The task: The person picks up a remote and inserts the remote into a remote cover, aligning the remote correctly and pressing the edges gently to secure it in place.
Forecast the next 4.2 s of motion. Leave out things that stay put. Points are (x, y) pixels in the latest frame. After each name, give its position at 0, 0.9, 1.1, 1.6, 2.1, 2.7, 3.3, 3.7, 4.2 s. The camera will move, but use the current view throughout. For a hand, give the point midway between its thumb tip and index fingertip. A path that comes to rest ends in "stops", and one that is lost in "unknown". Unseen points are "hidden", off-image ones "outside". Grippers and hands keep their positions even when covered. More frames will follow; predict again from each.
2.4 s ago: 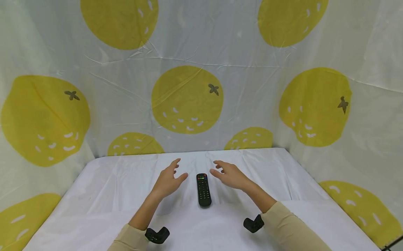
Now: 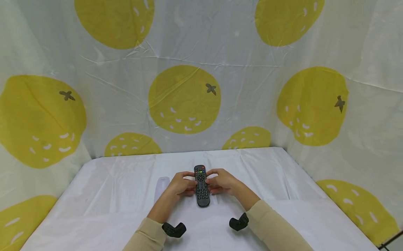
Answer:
black remote control: (201, 186) (202, 182) (200, 180) (201, 176) (201, 173) (201, 170) stops
left hand: (201, 180) (201, 177) (200, 175) (201, 173) (202, 172) (201, 172) (202, 172) (202, 174) (200, 170)
right hand: (209, 179) (209, 178) (208, 175) (208, 172) stops

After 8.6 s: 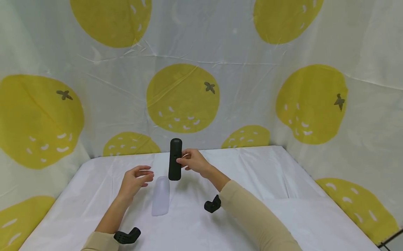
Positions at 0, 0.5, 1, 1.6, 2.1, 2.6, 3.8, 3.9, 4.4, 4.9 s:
black remote control: (175, 160) (170, 162) (167, 164) (169, 165) (167, 167) (166, 169) (167, 160) (167, 160) (166, 157) (166, 156)
translucent remote cover: (161, 196) (161, 196) (161, 196) (161, 196) (161, 196) (161, 196) (157, 188) (158, 188) (160, 186) (156, 184)
left hand: (155, 172) (155, 177) (158, 181) (159, 182) (159, 182) (159, 182) (161, 174) (161, 173) (163, 173) (165, 169)
right hand: (181, 161) (177, 163) (174, 165) (174, 166) (172, 168) (171, 171) (173, 162) (172, 161) (171, 158) (171, 157)

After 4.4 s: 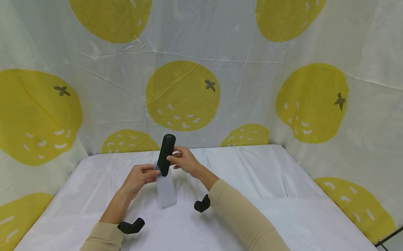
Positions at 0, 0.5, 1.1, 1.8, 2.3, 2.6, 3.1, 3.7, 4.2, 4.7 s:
black remote control: (166, 155) (165, 154) (168, 148) (173, 144) (176, 140) (177, 140) (177, 141) (176, 144) (174, 147) (174, 148)
translucent remote cover: (165, 187) (165, 184) (168, 179) (176, 174) (176, 172) (174, 170) (173, 170) (174, 172) stops
left hand: (163, 171) (164, 168) (168, 164) (175, 159) (174, 157) (171, 156) (170, 158) (171, 160) (172, 161) (175, 161)
right hand: (170, 157) (170, 156) (172, 150) (178, 144) (181, 140) (182, 141) (182, 144) (180, 145) (179, 148) (178, 149)

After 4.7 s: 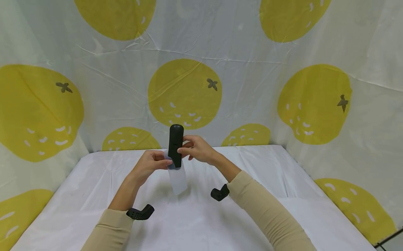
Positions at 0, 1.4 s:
right hand: (180, 148) (186, 162)

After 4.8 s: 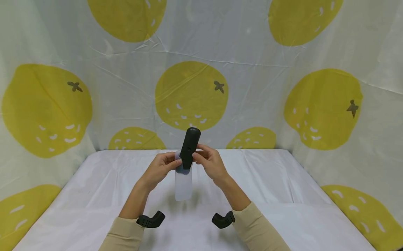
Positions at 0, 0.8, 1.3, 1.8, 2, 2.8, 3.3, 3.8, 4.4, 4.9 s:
black remote control: (188, 150) (188, 152) (187, 149) (190, 154) (191, 156) (193, 169) (187, 172) (188, 166) (187, 161) (185, 160)
translucent remote cover: (183, 178) (184, 177) (184, 172) (184, 169) (184, 167) (187, 159) (187, 156) (187, 145) (187, 140) (185, 139)
left hand: (187, 160) (189, 161) (187, 157) (189, 160) (190, 161) (189, 160) (185, 156) (186, 154) (187, 150) (184, 149)
right hand: (196, 151) (195, 153) (199, 160) (197, 164) (197, 164) (197, 162) (195, 164) (194, 158) (194, 153) (192, 154)

